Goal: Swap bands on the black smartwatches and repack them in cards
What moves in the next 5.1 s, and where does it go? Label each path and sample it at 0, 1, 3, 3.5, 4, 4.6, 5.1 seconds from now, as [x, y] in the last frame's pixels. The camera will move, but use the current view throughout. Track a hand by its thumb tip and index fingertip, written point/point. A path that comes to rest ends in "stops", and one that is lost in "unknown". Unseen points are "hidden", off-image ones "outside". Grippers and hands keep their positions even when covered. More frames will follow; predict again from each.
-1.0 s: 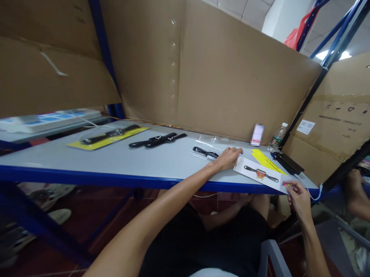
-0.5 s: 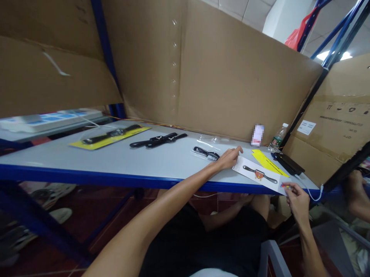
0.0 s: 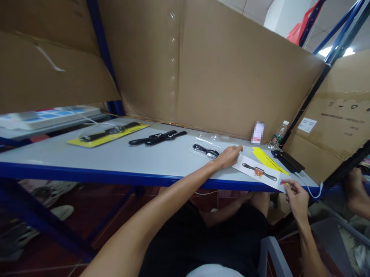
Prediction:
white and yellow backing card: [260, 172] [260, 172] [212, 154] [222, 153] [215, 154] [232, 152] [229, 158]
black tool in clear blister: [206, 151] [206, 151] hidden hidden hidden hidden [220, 154]
left hand: [236, 156]/[243, 151] [235, 154]/[242, 148] [196, 133]/[198, 140] [196, 136]/[197, 142] [198, 137]/[198, 137] [204, 160]/[204, 147] [200, 162]/[206, 154]
right hand: [284, 184]/[283, 182] [282, 184]/[283, 184] [240, 157]/[245, 152] unknown

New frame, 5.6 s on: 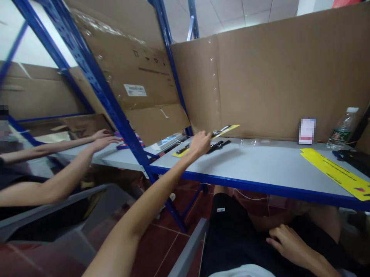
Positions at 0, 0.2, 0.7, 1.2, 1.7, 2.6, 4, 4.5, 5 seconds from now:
white and yellow backing card: [222, 132] [201, 136] [207, 146] [203, 151] stops
black tool in clear blister: [220, 131] [200, 135] [201, 142] [202, 149] stops
black two-handled tool: [218, 145] [218, 145] [218, 145] [218, 145] [218, 145] [218, 145] [212, 135] [248, 176] [266, 224]
clear plastic blister: [247, 142] [247, 142] [247, 142] [247, 142] [251, 142] [230, 137] [211, 132] [250, 173] [265, 226]
left hand: [210, 140]/[212, 135] [195, 143]/[192, 141] [214, 145]/[210, 141] [224, 150]/[222, 146] [249, 147]/[245, 143] [224, 145]/[217, 140] [211, 141]/[210, 141] [247, 185]/[248, 180] [273, 258]/[274, 252]
right hand: [268, 238]/[273, 247] [267, 240]/[271, 248] [269, 242]/[272, 247] [268, 245]/[272, 249] [269, 245]/[271, 249] [269, 246]/[268, 248] [270, 245]/[269, 246] [266, 221]/[268, 234] [256, 223]/[252, 224]

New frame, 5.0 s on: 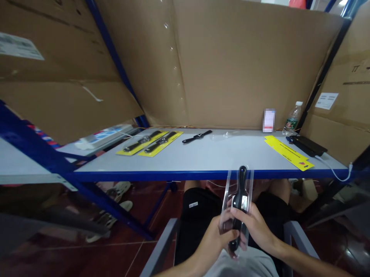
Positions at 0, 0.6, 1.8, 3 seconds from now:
black two-handled tool: [238, 206] [240, 201] [242, 198] [234, 191]
clear plastic blister: [237, 208] [239, 201] [240, 199] [232, 201]
left hand: [245, 232]/[245, 227] [246, 232]/[242, 232] [239, 231]/[237, 234] [239, 222]/[235, 226]
right hand: [229, 207]/[226, 209] [234, 201]/[231, 201] [242, 198]/[238, 194] [296, 174]/[290, 165]

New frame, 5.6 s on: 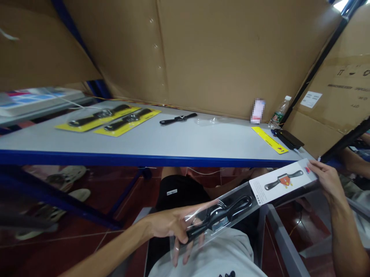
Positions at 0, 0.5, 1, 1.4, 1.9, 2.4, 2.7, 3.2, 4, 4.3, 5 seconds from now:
black two-handled tool: [219, 218] [219, 216] [218, 215] [216, 215] [198, 227] [198, 229] [198, 231] [224, 211] [227, 203] [235, 221] [227, 236]
clear plastic blister: [214, 222] [214, 220] [213, 219] [213, 218] [193, 232] [186, 248] [192, 243] [222, 217] [225, 209] [235, 224] [226, 242]
white and yellow backing card: hidden hidden [276, 175] [261, 183] [238, 202] [228, 211] [232, 194] [243, 171] [244, 168] [246, 177] [235, 186]
left hand: [183, 250]/[216, 200] [185, 249]/[216, 198] [183, 247]/[214, 199] [186, 246]/[216, 196] [192, 245]/[223, 202] [190, 242]/[223, 203] [208, 179]/[236, 194] [228, 159]/[254, 176] [244, 148]/[264, 160] [248, 163]/[260, 162] [226, 166]/[246, 173]

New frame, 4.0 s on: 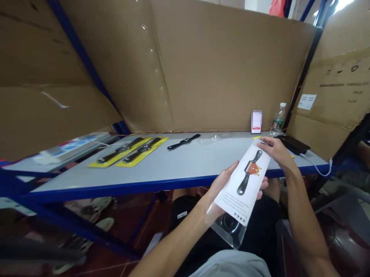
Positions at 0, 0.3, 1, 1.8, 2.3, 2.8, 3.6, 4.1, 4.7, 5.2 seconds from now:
black two-handled tool: [230, 222] [241, 242] [235, 260] outside hidden hidden hidden hidden hidden [137, 128]
clear plastic blister: [228, 229] [241, 245] [235, 267] outside hidden hidden hidden hidden hidden [137, 128]
white and yellow backing card: [244, 182] [248, 191] [237, 202] [235, 213] [230, 223] [227, 225] [197, 181] [180, 166] [195, 138] [140, 127]
left hand: [241, 162]/[263, 171] [247, 176]/[260, 173] [228, 181]/[249, 186] [239, 194]/[247, 191] [231, 196]/[236, 186] [227, 197]/[229, 185] [191, 164]/[196, 151] [170, 156]/[175, 151] [187, 132]/[197, 130] [144, 134]/[139, 128]
right hand: [256, 144]/[255, 142] [250, 148]/[249, 146] [235, 157]/[235, 157] [228, 164]/[226, 165] [223, 170]/[223, 170] [223, 170]/[218, 173] [223, 175]/[216, 179] [195, 199]/[204, 175] [230, 151]/[231, 147] [242, 150]/[241, 152]

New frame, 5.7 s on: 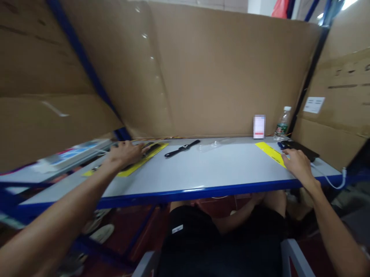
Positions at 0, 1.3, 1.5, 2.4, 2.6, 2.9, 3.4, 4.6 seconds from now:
black two-handled tool: [183, 148] [185, 144] [197, 144] [219, 157] stops
clear plastic blister: [213, 145] [213, 145] [213, 145] [214, 142] [208, 142] [218, 148] [216, 157] [217, 158]
left hand: [138, 134]/[143, 140] [187, 146]/[181, 152] [198, 150]/[195, 150] [207, 147]/[205, 144] [203, 145]/[203, 143] [213, 148]/[215, 146] [210, 160]/[212, 156] [205, 157]/[212, 156]
right hand: [284, 154]/[283, 153] [272, 164]/[272, 162] [272, 164]/[272, 161] [273, 164]/[272, 162] [273, 164]/[272, 161] [273, 164]/[273, 161] [273, 163]/[273, 161] [280, 172]/[278, 166]

